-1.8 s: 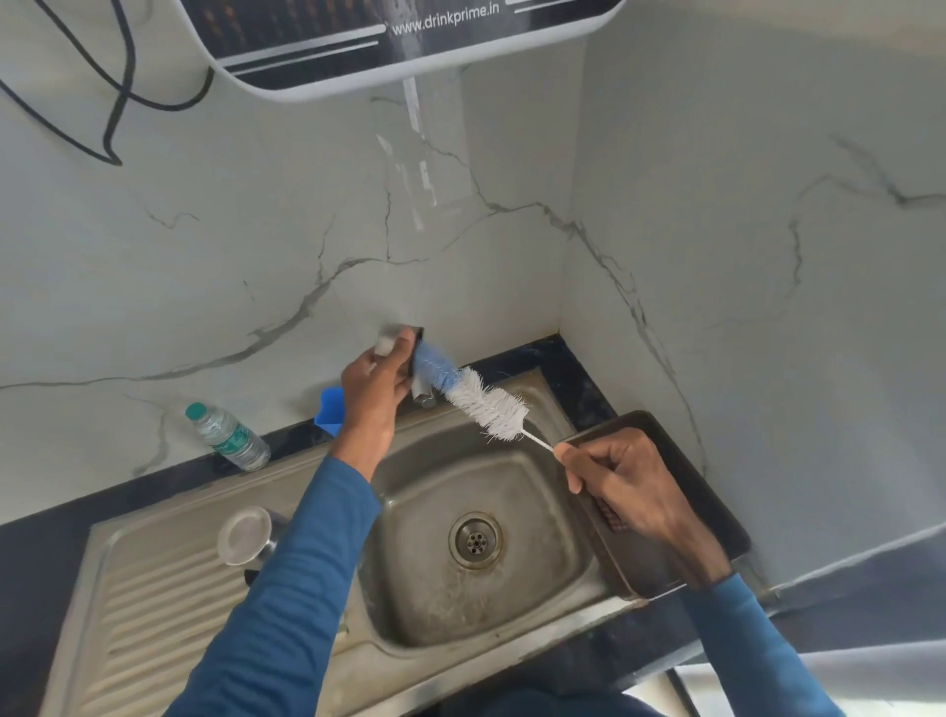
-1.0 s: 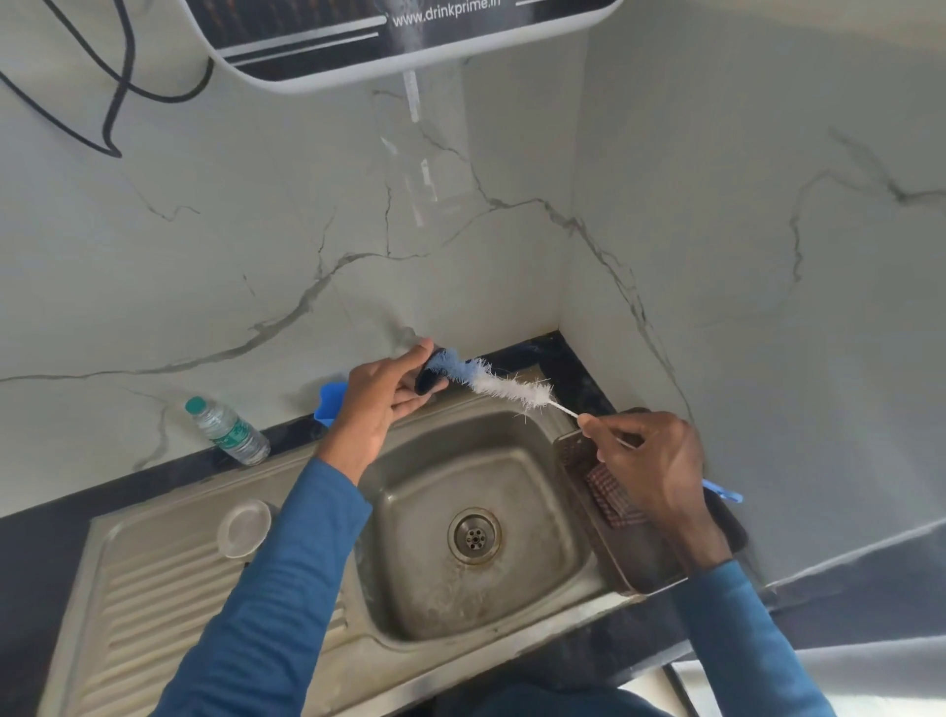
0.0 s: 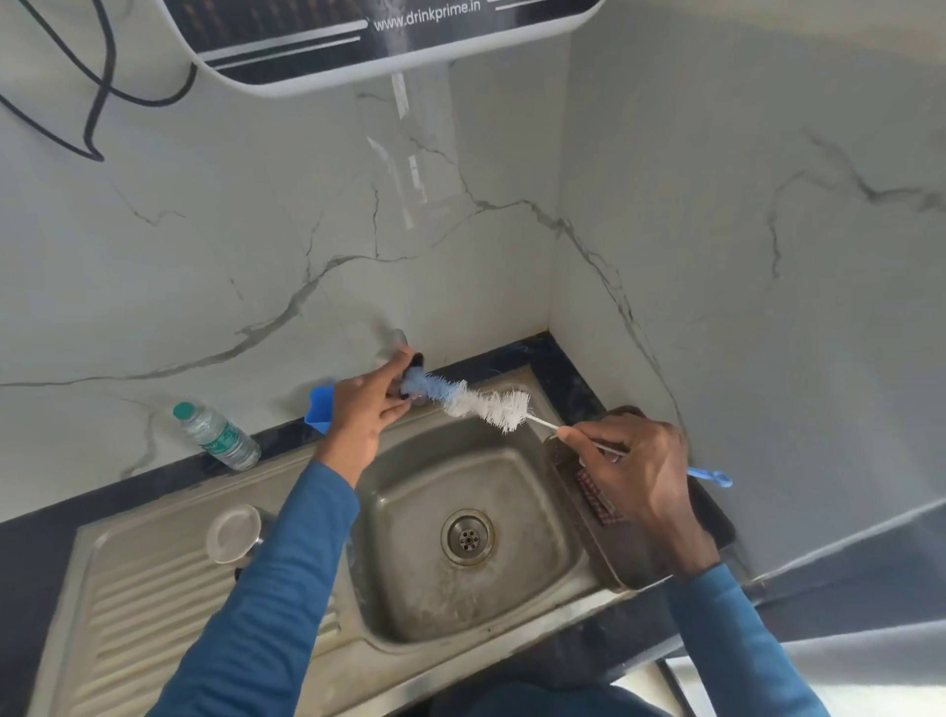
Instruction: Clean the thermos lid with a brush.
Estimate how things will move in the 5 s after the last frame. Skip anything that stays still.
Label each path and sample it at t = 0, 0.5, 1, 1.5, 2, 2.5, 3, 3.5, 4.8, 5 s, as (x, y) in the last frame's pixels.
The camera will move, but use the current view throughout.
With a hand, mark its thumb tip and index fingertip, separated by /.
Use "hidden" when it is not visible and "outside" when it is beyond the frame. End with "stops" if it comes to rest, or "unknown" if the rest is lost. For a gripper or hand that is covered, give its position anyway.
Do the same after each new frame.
blue and white bottle brush: (511, 411) (545, 395) (477, 367) (472, 401) (427, 417) (381, 427) (381, 438) (383, 433) (398, 423) (404, 427)
steel thermos cup lid: (404, 373) (391, 363) (435, 386) (420, 390) (378, 410) (335, 424) (325, 419) (338, 422) (353, 432) (349, 428)
left hand: (414, 354)/(406, 374) (387, 342)/(393, 349) (445, 386)/(450, 374) (435, 388)/(433, 379) (388, 405)/(388, 396) (344, 418)/(361, 405) (340, 410)/(355, 400) (336, 405)/(363, 397) (380, 422)/(386, 410) (358, 416)/(377, 401)
right hand: (565, 429)/(567, 430) (593, 425)/(591, 438) (526, 413)/(510, 429) (520, 444)/(507, 461) (471, 466)/(456, 486) (426, 477)/(410, 502) (429, 486)/(412, 512) (428, 483)/(411, 512) (441, 472)/(425, 501) (448, 478)/(433, 506)

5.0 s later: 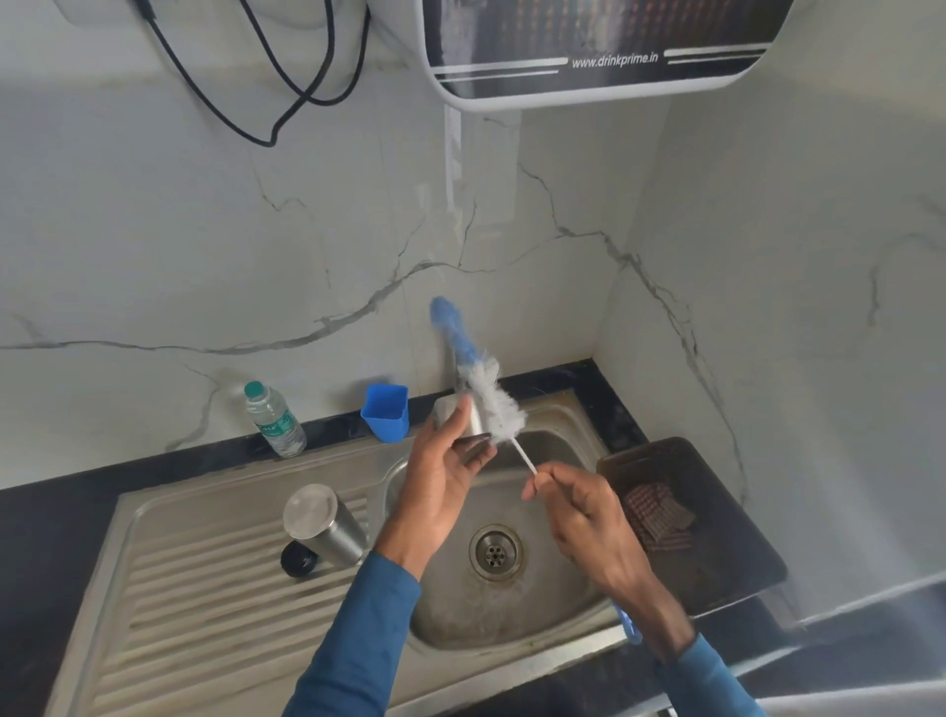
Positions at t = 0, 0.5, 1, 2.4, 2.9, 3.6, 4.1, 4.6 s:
blue and white bottle brush: (506, 423) (509, 434) (512, 412) (508, 395) (502, 398) (503, 411) (503, 402) (493, 410)
steel thermos cup lid: (457, 417) (462, 412) (477, 415) (470, 413) (463, 403) (462, 419) (478, 436) (461, 425)
left hand: (476, 405)/(477, 396) (462, 405)/(472, 405) (493, 405)/(501, 397) (458, 397)/(480, 398) (443, 392)/(474, 387) (445, 392)/(476, 398) (487, 419)/(483, 405) (468, 411)/(463, 392)
right hand: (545, 476)/(531, 500) (547, 488)/(535, 510) (551, 463)/(537, 487) (542, 447)/(527, 468) (538, 451)/(524, 473) (539, 465)/(524, 485) (542, 453)/(530, 474) (534, 462)/(523, 485)

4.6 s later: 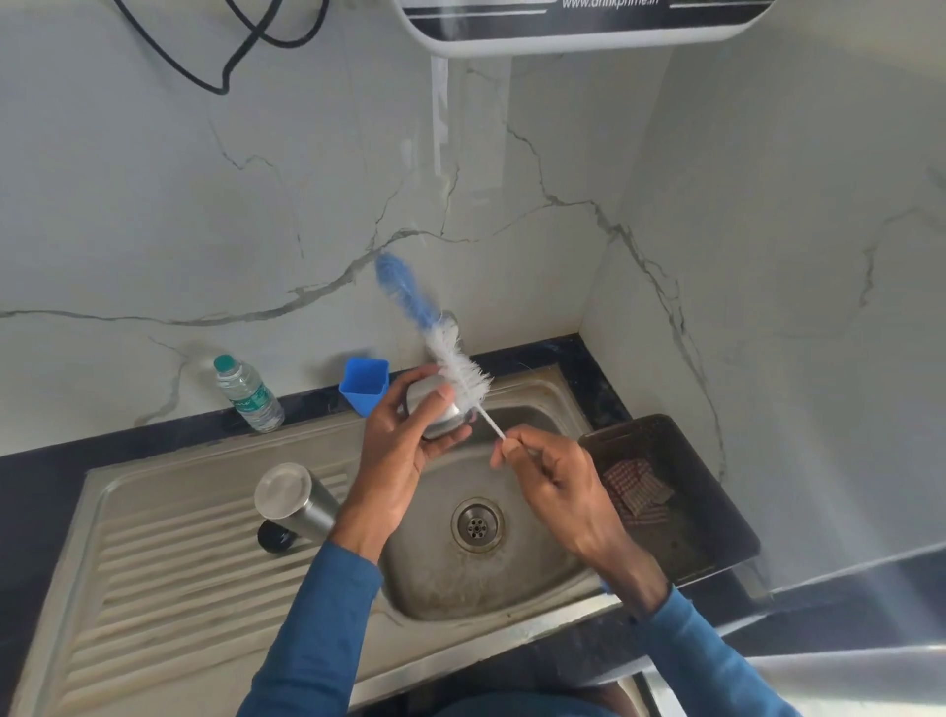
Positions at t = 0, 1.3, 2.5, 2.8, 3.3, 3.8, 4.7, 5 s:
blue and white bottle brush: (471, 390) (486, 403) (492, 403) (512, 379) (490, 401) (490, 422) (527, 423) (518, 430)
steel thermos cup lid: (438, 405) (435, 387) (447, 390) (473, 409) (438, 398) (442, 408) (468, 440) (470, 484)
left hand: (445, 391)/(440, 370) (430, 368)/(445, 362) (422, 366)/(458, 363) (461, 383)/(484, 386) (443, 376)/(453, 374) (463, 392)/(451, 384) (491, 456)/(457, 418) (495, 502)/(449, 463)
right hand: (512, 444)/(500, 467) (528, 451)/(518, 478) (534, 455)/(522, 482) (556, 433)/(539, 461) (537, 449)/(527, 483) (539, 473)/(529, 504) (568, 474)/(550, 496) (563, 479)/(546, 498)

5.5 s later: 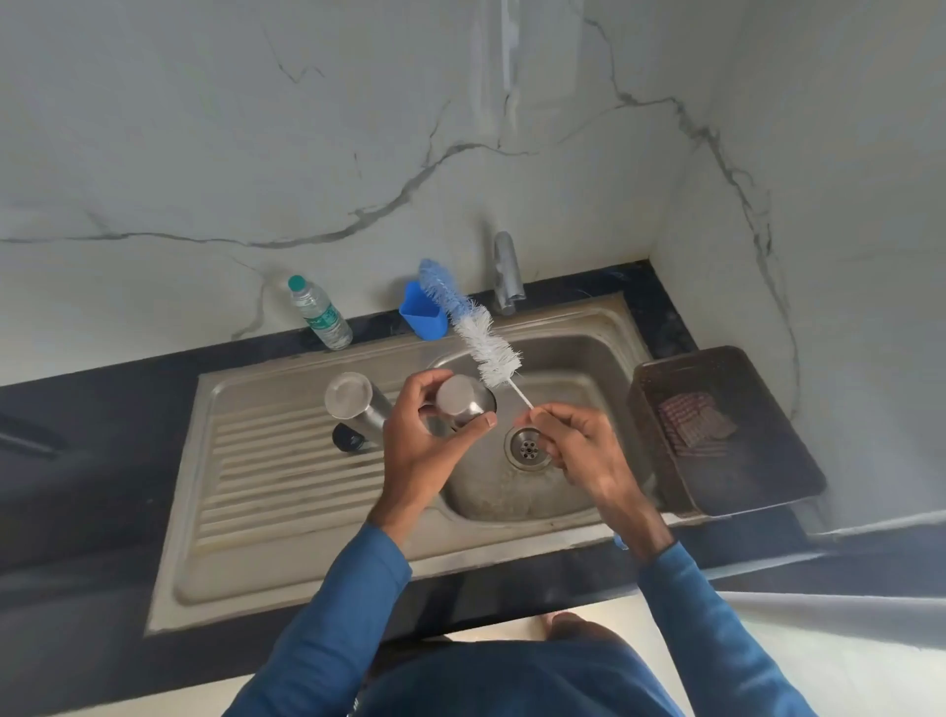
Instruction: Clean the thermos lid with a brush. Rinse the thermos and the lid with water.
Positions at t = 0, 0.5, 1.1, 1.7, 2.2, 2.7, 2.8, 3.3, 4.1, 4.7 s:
blue and white bottle brush: (500, 364) (436, 356) (432, 360) (436, 368) (438, 371) (441, 347) (447, 351) (453, 300) (449, 259) (471, 277)
steel thermos cup lid: (464, 404) (281, 372) (302, 429) (314, 443) stops
left hand: (494, 417)/(451, 377) (304, 391)/(265, 346) (306, 448)/(300, 413) (310, 464)/(313, 430) (307, 469)/(316, 433) (301, 440)/(291, 395) (299, 425)/(292, 391) (320, 331)/(316, 306) (403, 316)/(395, 296) (410, 321)/(408, 307)
right hand: (535, 410)/(518, 423) (429, 418)/(411, 405) (405, 414)/(392, 399) (411, 419)/(397, 404) (418, 422)/(403, 410) (422, 401)/(403, 393) (432, 407)/(412, 400) (478, 321)/(470, 321) (458, 219)/(446, 213) (469, 269)/(452, 254)

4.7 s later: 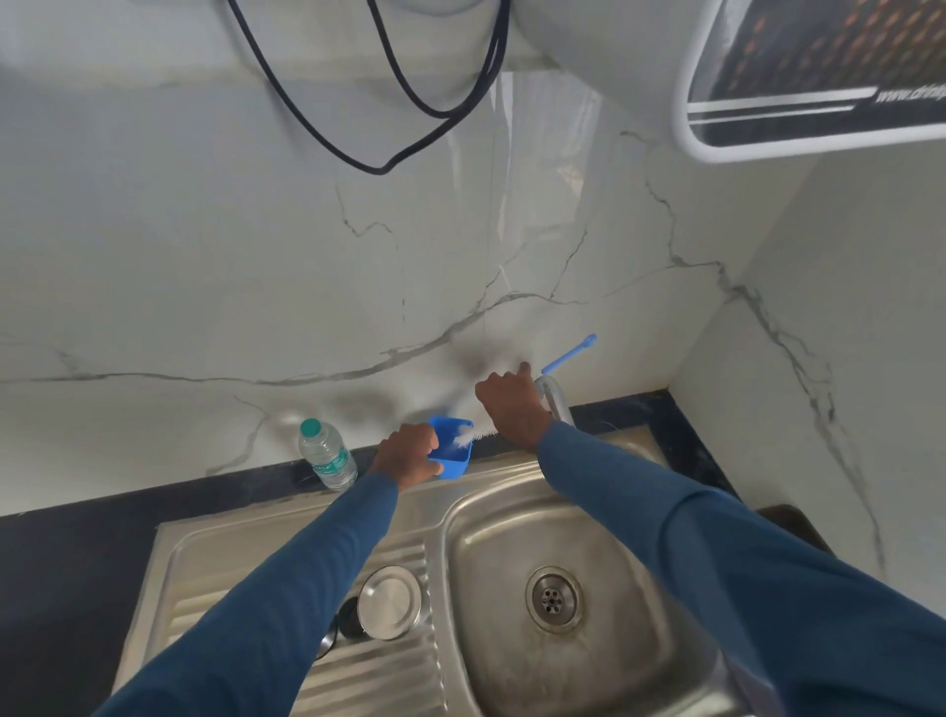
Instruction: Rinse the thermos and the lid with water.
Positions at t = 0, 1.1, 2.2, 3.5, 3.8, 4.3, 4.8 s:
steel thermos bottle: (387, 605) (421, 606) (587, 555) (580, 523) (574, 522) (571, 536) (569, 547)
left hand: (436, 466)/(432, 447) (423, 656)/(446, 588) (538, 456)/(535, 435) (516, 440)/(525, 441) (517, 440)/(532, 447) (527, 452)/(539, 460) (516, 485)/(529, 496)
right hand: (512, 415)/(491, 396) (508, 596)/(503, 602) (572, 526)/(597, 498) (567, 510)/(572, 479) (562, 507)/(566, 477) (557, 522)/(560, 485) (551, 528)/(556, 489)

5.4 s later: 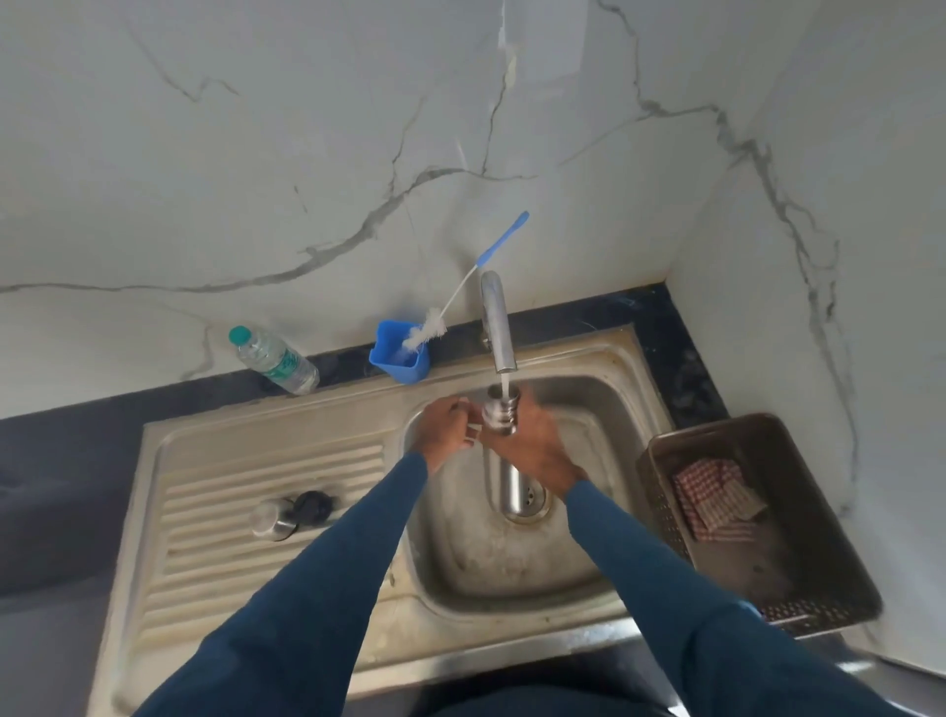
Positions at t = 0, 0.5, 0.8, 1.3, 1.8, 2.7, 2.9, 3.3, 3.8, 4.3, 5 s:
steel thermos bottle: (513, 458) (516, 477) (502, 498) (497, 496) (493, 486) (507, 462) (506, 429) (507, 447) (503, 429) (511, 458) (507, 494)
left hand: (462, 409)/(480, 422) (467, 415)/(484, 432) (484, 420)/(498, 436) (494, 430)/(504, 440) (472, 432)/(484, 432) (463, 437)/(475, 435) (461, 432)/(474, 432) (458, 433)/(471, 432) (456, 428)/(470, 428) (461, 431)/(476, 429) (487, 421)/(502, 419)
right hand: (482, 435)/(499, 400) (492, 452)/(508, 419) (493, 445)/(525, 417) (502, 433)/(490, 445) (481, 435)/(508, 398) (476, 431)/(497, 386) (492, 408)/(522, 366) (481, 423)/(502, 378) (489, 404)/(520, 364) (486, 426)/(508, 387) (488, 440)/(506, 408)

